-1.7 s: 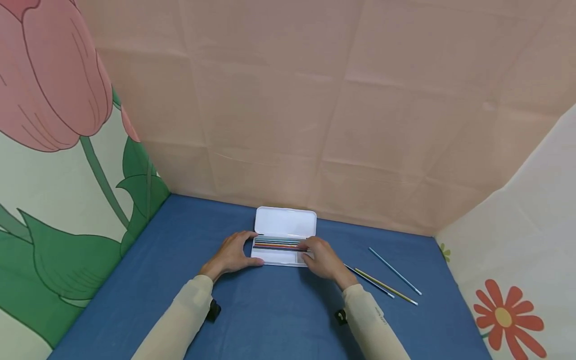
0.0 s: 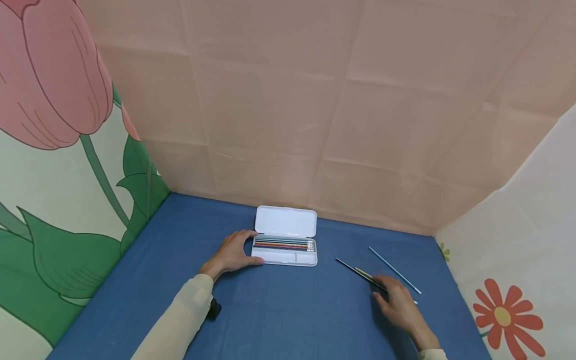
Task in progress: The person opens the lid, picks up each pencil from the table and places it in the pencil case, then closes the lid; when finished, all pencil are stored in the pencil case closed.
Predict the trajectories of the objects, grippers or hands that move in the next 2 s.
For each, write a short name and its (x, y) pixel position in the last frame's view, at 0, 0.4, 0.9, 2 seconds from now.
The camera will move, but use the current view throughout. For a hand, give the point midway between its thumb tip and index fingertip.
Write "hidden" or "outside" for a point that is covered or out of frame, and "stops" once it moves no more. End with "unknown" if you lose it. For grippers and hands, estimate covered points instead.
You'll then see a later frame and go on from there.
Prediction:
dark blue pencil: (364, 277) (364, 277) (362, 282) (327, 258)
right hand: (369, 286) (370, 290) (370, 292) (338, 265)

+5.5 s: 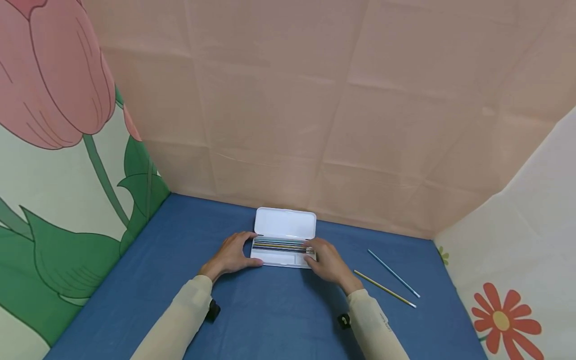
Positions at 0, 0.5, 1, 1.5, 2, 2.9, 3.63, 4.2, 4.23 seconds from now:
yellow pencil: (384, 289) (384, 289) (384, 289) (384, 289) (384, 288) (380, 292) (355, 271) (322, 255) (321, 255)
right hand: (300, 253) (323, 264) (351, 275) (375, 287) (386, 295) (384, 298) (359, 275) (329, 259) (327, 258)

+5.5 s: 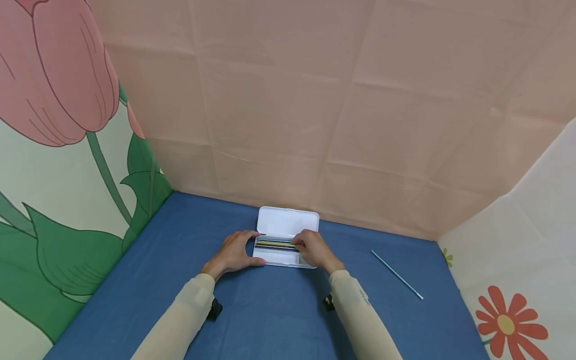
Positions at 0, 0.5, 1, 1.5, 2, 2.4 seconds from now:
right hand: (290, 246) (289, 245) (290, 246) (290, 248) (313, 255) (337, 263)

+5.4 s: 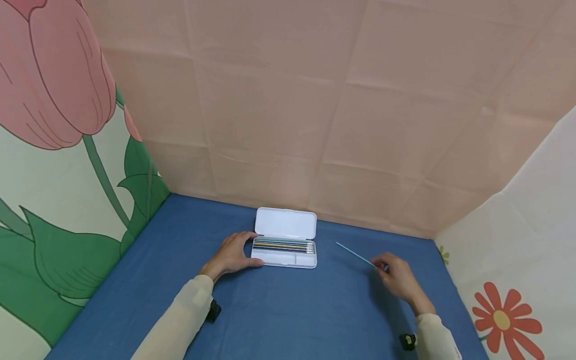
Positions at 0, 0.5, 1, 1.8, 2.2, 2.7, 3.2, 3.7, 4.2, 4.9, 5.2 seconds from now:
light blue pencil: (363, 259) (336, 252) (310, 245) (282, 240) (281, 241) (280, 242) (281, 242) (281, 242) hidden hidden hidden
right hand: (370, 266) (344, 258) (319, 250) (293, 245) (289, 244) (289, 244) (289, 244) (294, 243) (308, 233) (309, 222) (308, 219)

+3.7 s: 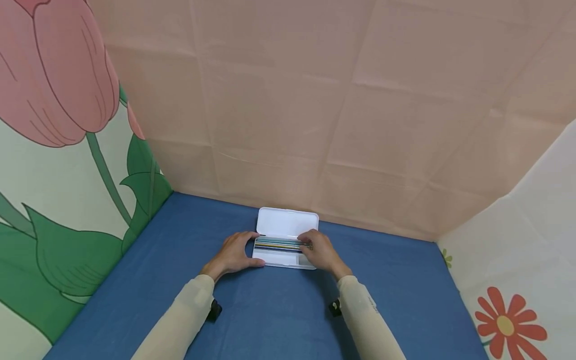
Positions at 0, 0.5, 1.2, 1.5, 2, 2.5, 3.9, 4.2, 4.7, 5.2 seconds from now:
right hand: (296, 243) (310, 234) (311, 223) (310, 220) (311, 220) (311, 229) (305, 249) stops

